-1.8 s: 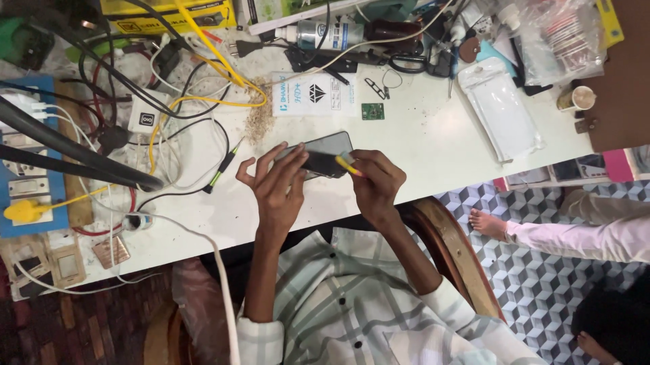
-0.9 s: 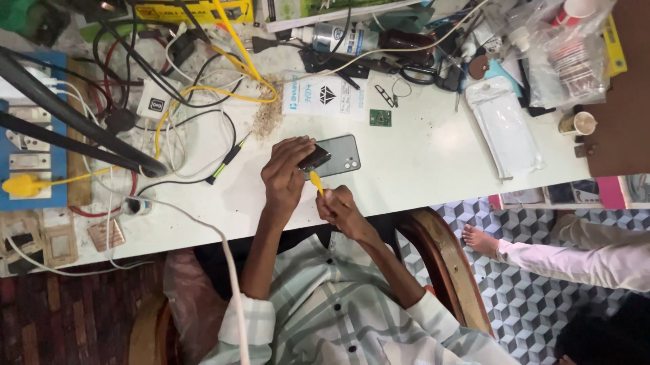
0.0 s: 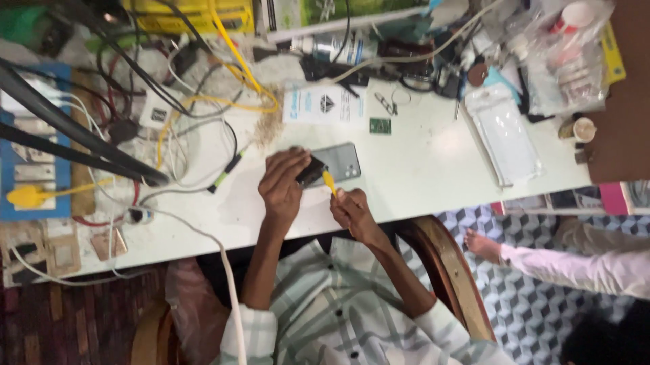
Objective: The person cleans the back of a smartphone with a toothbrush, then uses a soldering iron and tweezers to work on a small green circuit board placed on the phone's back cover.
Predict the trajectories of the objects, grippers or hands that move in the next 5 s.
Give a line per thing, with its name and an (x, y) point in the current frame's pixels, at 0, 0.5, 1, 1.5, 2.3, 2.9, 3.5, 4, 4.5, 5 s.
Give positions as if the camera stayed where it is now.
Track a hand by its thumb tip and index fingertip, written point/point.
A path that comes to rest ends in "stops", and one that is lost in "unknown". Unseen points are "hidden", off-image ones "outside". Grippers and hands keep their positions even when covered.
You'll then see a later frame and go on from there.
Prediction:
yellow toothbrush: (335, 195) (379, 198) (374, 166) (404, 157) (353, 195) (337, 185) (381, 165) (375, 162) (332, 196) (347, 182)
blue phone circuit board with black screen: (306, 170) (323, 180) (322, 169) (313, 153) (327, 157) (320, 154) (320, 159) (331, 176) (326, 166) (318, 160)
left hand: (294, 172)/(307, 158) (313, 172)/(313, 165) (320, 177)/(316, 164) (290, 168)/(295, 155) (308, 166)/(317, 154) (300, 166)/(311, 152) (299, 156)/(308, 147) (315, 177)/(327, 167) (302, 174)/(314, 157) (296, 177)/(310, 158)
right hand: (343, 189)/(347, 215) (357, 203)/(364, 197) (354, 163)/(361, 161) (388, 148)/(394, 140) (350, 199)/(348, 192) (343, 189)/(334, 193) (368, 170)/(368, 171) (360, 166)/(364, 164) (333, 192)/(336, 210) (347, 182)/(347, 199)

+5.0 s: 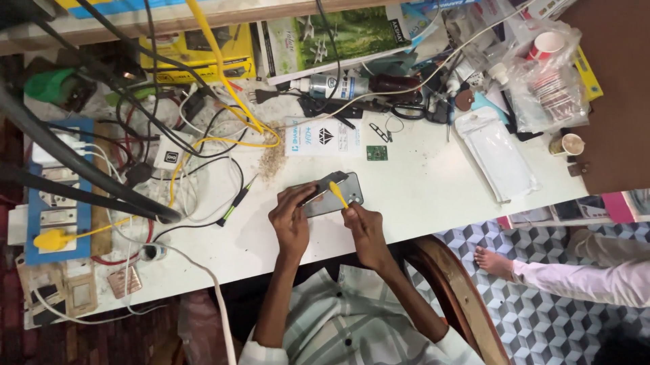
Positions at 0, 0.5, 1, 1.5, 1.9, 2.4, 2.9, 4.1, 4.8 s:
yellow toothbrush: (348, 209) (357, 204) (370, 189) (364, 185) (330, 223) (349, 206) (369, 206) (361, 206) (325, 231)
blue phone circuit board with black screen: (320, 189) (317, 187) (330, 202) (327, 193) (322, 192) (316, 186) (338, 206) (325, 208) (303, 190)
left hand: (299, 205)/(312, 187) (296, 200)/(308, 185) (317, 207)/(316, 194) (304, 199)/(310, 187) (300, 197)/(308, 189) (293, 196)/(303, 185) (311, 215)/(326, 201) (316, 210)/(315, 203) (296, 194)/(305, 184)
right hand: (348, 209)/(349, 225) (363, 199)/(357, 215) (357, 190)/(359, 185) (361, 192)/(355, 192) (339, 217)/(335, 238) (357, 205)/(346, 224) (364, 189)/(364, 200) (340, 208)/(340, 201) (333, 228)/(334, 246)

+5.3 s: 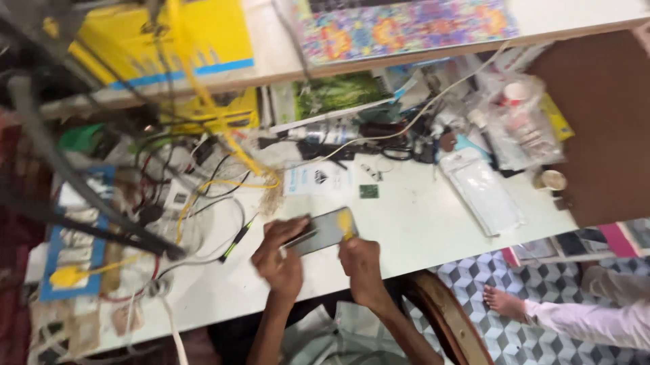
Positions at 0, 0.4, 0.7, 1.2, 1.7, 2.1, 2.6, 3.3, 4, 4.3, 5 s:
yellow toothbrush: (350, 239) (354, 232) (346, 239) (328, 253) (343, 242) (352, 223) (347, 239) (330, 273) (362, 242) (344, 245) (330, 281)
blue phone circuit board with black screen: (295, 234) (314, 234) (301, 239) (307, 229) (304, 235) (296, 227) (305, 233) (298, 247) (325, 242) (292, 221) (285, 236)
left hand: (287, 239)/(294, 228) (310, 243)/(301, 235) (296, 243)/(301, 229) (288, 244)/(292, 229) (294, 244)/(292, 235) (290, 248)/(285, 240) (294, 240)/(301, 230) (280, 253)/(291, 240) (320, 251)/(314, 240) (286, 229)/(294, 221) (287, 247)/(295, 242)
right hand: (351, 244)/(345, 262) (338, 240)/(339, 234) (339, 233)/(343, 221) (323, 251)/(331, 265) (338, 242)/(341, 250) (347, 227)/(339, 222) (332, 247)/(344, 219) (331, 269)/(334, 290) (341, 245)/(344, 241) (348, 242)/(341, 262) (330, 274)/(339, 293)

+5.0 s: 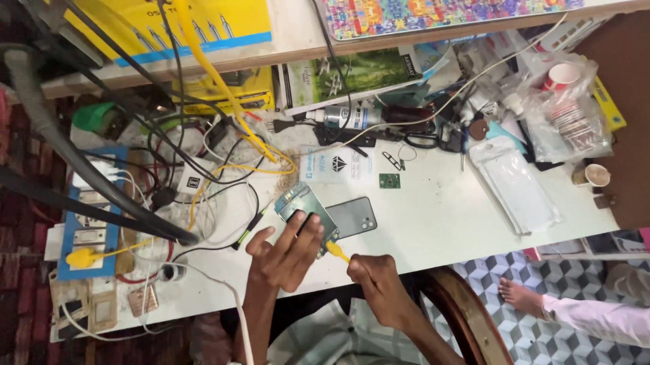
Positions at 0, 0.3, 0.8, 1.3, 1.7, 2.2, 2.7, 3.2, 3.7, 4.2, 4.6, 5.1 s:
yellow toothbrush: (352, 264) (350, 276) (362, 239) (367, 234) (369, 240) (382, 248) (377, 244) (424, 217) (509, 169) (376, 225) (351, 237) (358, 246)
blue phone circuit board with black screen: (308, 216) (306, 220) (347, 250) (331, 215) (340, 210) (357, 215) (319, 215) (314, 204) (312, 211) (313, 202) (320, 192) (316, 196)
left hand: (309, 227)/(318, 222) (309, 239)/(319, 232) (341, 268)/(348, 258) (329, 245)/(321, 231) (321, 232)/(329, 211) (336, 229)/(341, 223) (324, 224)/(333, 224) (315, 213)/(319, 215) (311, 214)/(318, 203) (315, 211)/(316, 197) (311, 199)/(322, 211) (312, 204)/(312, 232)
right hand: (353, 258)/(361, 276) (352, 275)/(366, 287) (349, 230)/(346, 228) (346, 222)/(364, 230) (347, 237)/(346, 248) (364, 236)/(361, 250) (359, 242)/(360, 241) (490, 256)/(481, 237) (538, 137)/(497, 114) (380, 221)/(380, 229) (358, 232)/(358, 246) (360, 242)/(362, 249)

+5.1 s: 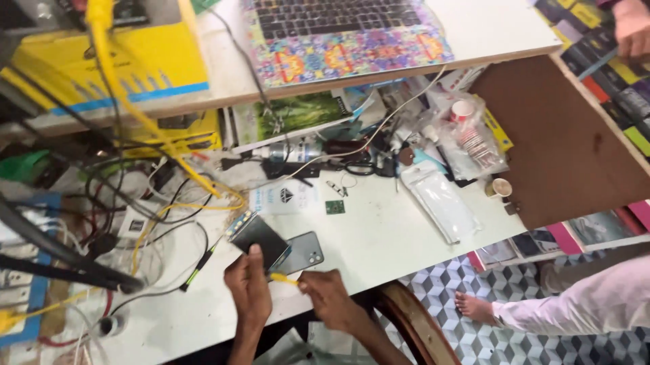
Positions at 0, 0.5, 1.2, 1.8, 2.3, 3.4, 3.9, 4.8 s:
yellow toothbrush: (303, 285) (299, 282) (291, 294) (325, 273) (318, 260) (284, 271) (278, 276) (282, 282)
blue phone circuit board with black screen: (259, 241) (258, 247) (258, 252) (291, 282) (283, 259) (270, 272) (266, 268) (263, 266)
left hand: (255, 248)/(258, 277) (248, 252)/(250, 276) (248, 259)/(251, 284) (269, 275)/(281, 255) (251, 266)/(256, 233) (235, 266)/(278, 242) (228, 272)/(274, 238) (222, 268)/(270, 237)
right hand: (304, 280)/(308, 287) (299, 280)/(303, 290) (292, 287)/(298, 295) (335, 253)/(318, 271) (294, 261)/(295, 252) (278, 270)/(282, 275) (273, 269)/(274, 268) (271, 278)/(277, 283)

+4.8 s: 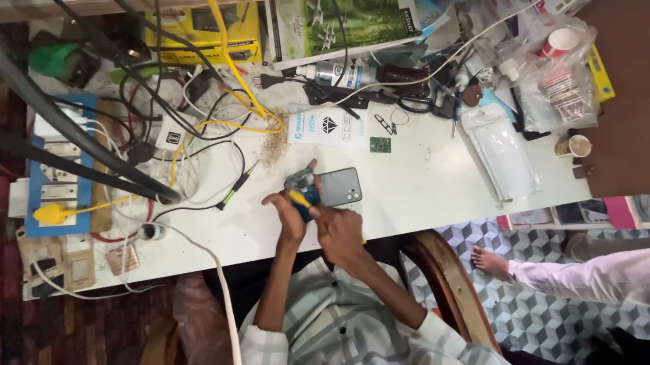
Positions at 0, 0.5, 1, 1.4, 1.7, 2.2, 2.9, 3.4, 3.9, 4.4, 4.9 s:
yellow toothbrush: (323, 215) (329, 203) (331, 205) (324, 208) (330, 209) (322, 220) (329, 216) (340, 197) (346, 206) (342, 207) (365, 175)
blue phone circuit board with black screen: (303, 195) (306, 198) (307, 203) (303, 204) (306, 207) (306, 203) (308, 201) (311, 201) (322, 194) (312, 198) (328, 184)
left hand: (261, 192)/(311, 165) (266, 193)/(315, 167) (267, 199)/(316, 176) (271, 195)/(312, 177) (270, 197)/(313, 176) (266, 198)/(315, 172) (276, 190)/(318, 171) (280, 184)/(322, 177) (288, 182)/(321, 156) (289, 186)/(311, 173) (315, 197)/(311, 191)
right hand: (313, 210)/(317, 214) (322, 194)/(320, 196) (324, 203)/(322, 207) (320, 203)/(320, 203) (323, 204)/(321, 195) (320, 214)/(319, 212) (321, 210)/(325, 213) (334, 192)/(329, 192) (326, 209)/(330, 208) (325, 207)/(329, 205) (348, 182)/(347, 183)

